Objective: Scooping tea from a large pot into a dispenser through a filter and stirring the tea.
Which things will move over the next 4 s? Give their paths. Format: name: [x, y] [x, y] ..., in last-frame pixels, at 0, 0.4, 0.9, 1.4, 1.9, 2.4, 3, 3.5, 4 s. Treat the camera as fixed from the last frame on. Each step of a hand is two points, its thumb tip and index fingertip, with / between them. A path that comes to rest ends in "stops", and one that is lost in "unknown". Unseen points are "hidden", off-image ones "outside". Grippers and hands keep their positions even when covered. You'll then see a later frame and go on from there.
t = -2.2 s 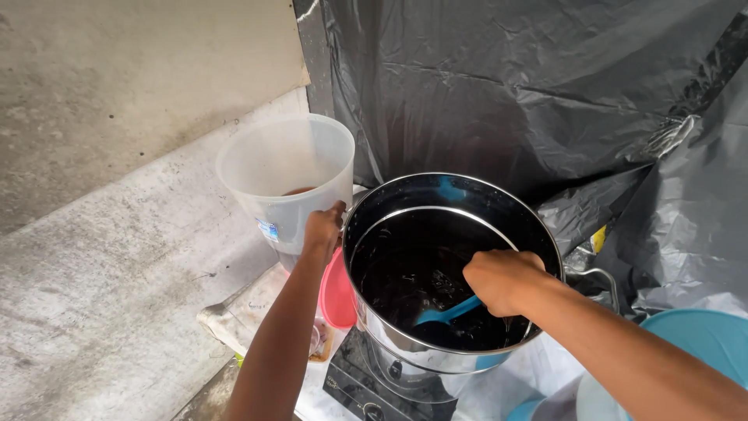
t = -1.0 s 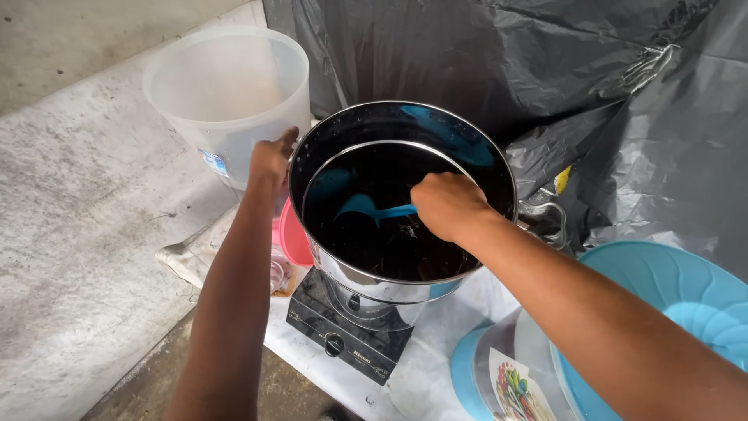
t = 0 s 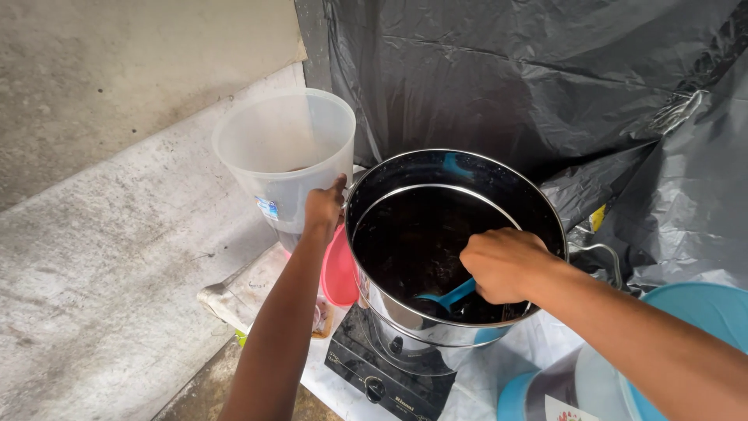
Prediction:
blue plastic ladle: [452, 297] [439, 297] [412, 264] [454, 263] [462, 294] [424, 281] [452, 255] [474, 283] [453, 296]
right hand: [481, 277]/[497, 283] [475, 273]/[497, 285] [458, 263]/[468, 266] [492, 255]/[503, 261] [486, 277]/[505, 283] [458, 272]/[476, 275] [491, 251]/[499, 252] [499, 258]/[508, 272] [485, 278]/[507, 280]

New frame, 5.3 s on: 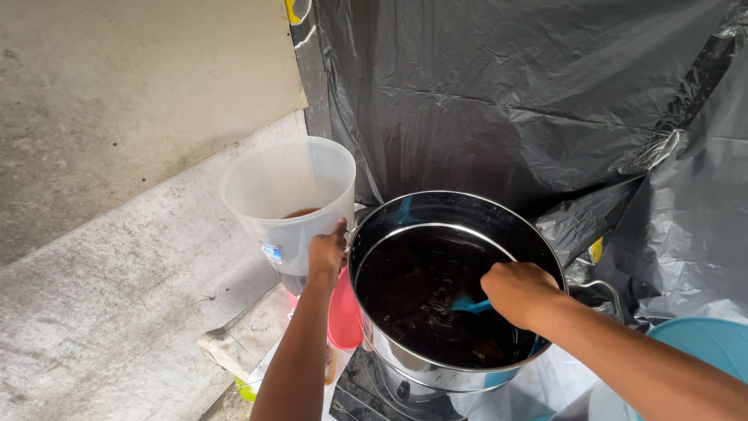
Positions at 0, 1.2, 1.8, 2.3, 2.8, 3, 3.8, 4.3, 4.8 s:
blue plastic ladle: [475, 308] [427, 319] [448, 292] [477, 312] [473, 330] [462, 332] [428, 305] [452, 293] [479, 306]
right hand: [505, 287]/[512, 309] [466, 309]/[468, 315] [501, 287]/[478, 288] [505, 290]/[516, 308] [520, 308]/[518, 315] [496, 319]/[508, 320] [476, 303]/[474, 306] [510, 294]/[505, 304] [511, 301]/[518, 302]

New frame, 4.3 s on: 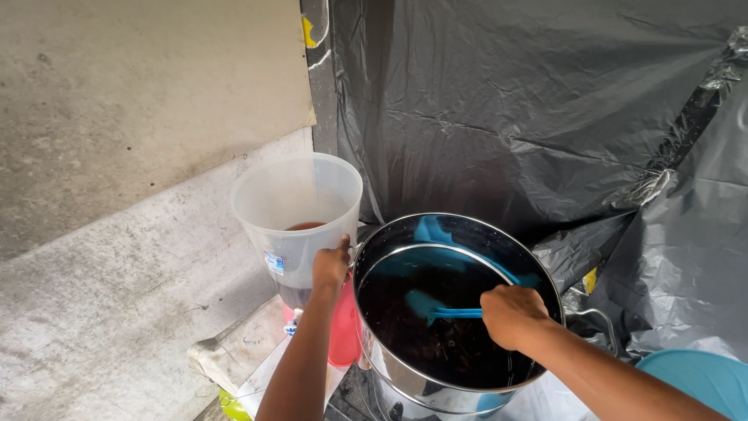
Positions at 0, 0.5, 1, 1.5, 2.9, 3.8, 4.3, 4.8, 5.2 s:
blue plastic ladle: [448, 313] [475, 327] [474, 352] [438, 352] [474, 322] [452, 359] [426, 330] [450, 314] [472, 326]
right hand: [505, 317]/[500, 327] [506, 323]/[512, 325] [504, 339]/[512, 336] [467, 346]/[479, 342] [523, 309]/[513, 321] [481, 349]/[491, 350] [464, 327]/[471, 328] [486, 315]/[501, 322] [517, 320]/[509, 326]

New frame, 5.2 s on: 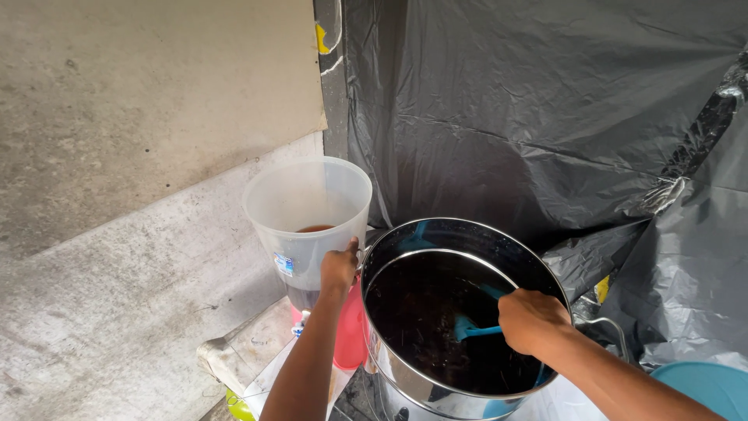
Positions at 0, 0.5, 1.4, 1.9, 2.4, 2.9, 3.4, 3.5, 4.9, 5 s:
blue plastic ladle: [479, 332] [487, 358] [429, 341] [457, 317] [487, 340] [469, 371] [439, 357] [436, 352] [484, 349] [486, 354]
right hand: [525, 327]/[516, 333] [521, 339]/[521, 344] [460, 333]/[485, 345] [492, 312]/[510, 319] [527, 327]/[517, 338] [517, 344]/[506, 364] [462, 353]/[482, 352] [463, 347]/[469, 345] [521, 327]/[514, 349] [519, 331]/[513, 351]

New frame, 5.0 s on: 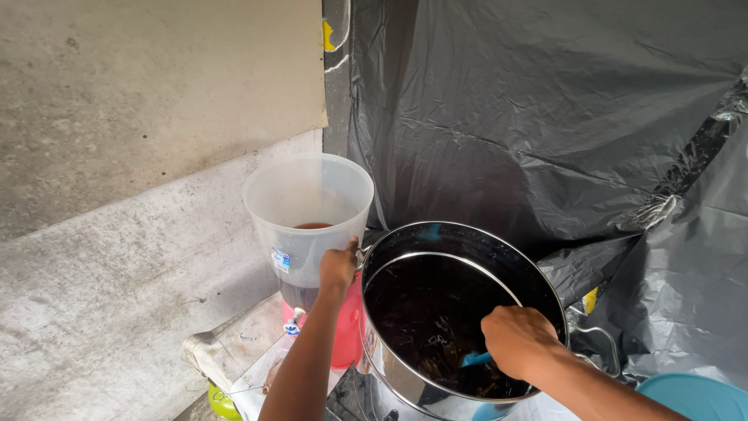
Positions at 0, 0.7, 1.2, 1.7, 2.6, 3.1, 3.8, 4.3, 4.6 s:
blue plastic ladle: [479, 359] [447, 361] [431, 327] [471, 331] [464, 376] [435, 343] [456, 327] [483, 353] [487, 370]
right hand: [513, 337]/[506, 356] [472, 349]/[502, 354] [468, 323]/[481, 334] [501, 328]/[513, 334] [489, 363]/[521, 356] [464, 339]/[477, 344] [496, 328]/[512, 332] [530, 340]/[520, 347] [523, 355]/[530, 356]

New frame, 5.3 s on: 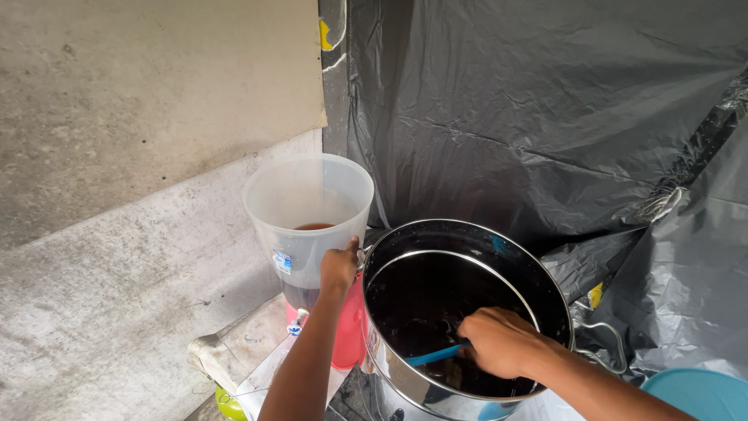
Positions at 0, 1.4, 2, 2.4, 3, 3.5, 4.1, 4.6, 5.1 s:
blue plastic ladle: [434, 357] [488, 346] [483, 377] [446, 358] [445, 318] [486, 347] [477, 376] [437, 355] [436, 321]
right hand: [463, 353]/[477, 355] [523, 330]/[521, 341] [510, 367]/[525, 363] [474, 354]/[477, 353] [485, 318]/[484, 310] [530, 332]/[518, 341] [515, 357]/[526, 354] [465, 348]/[471, 353] [474, 321]/[476, 321]

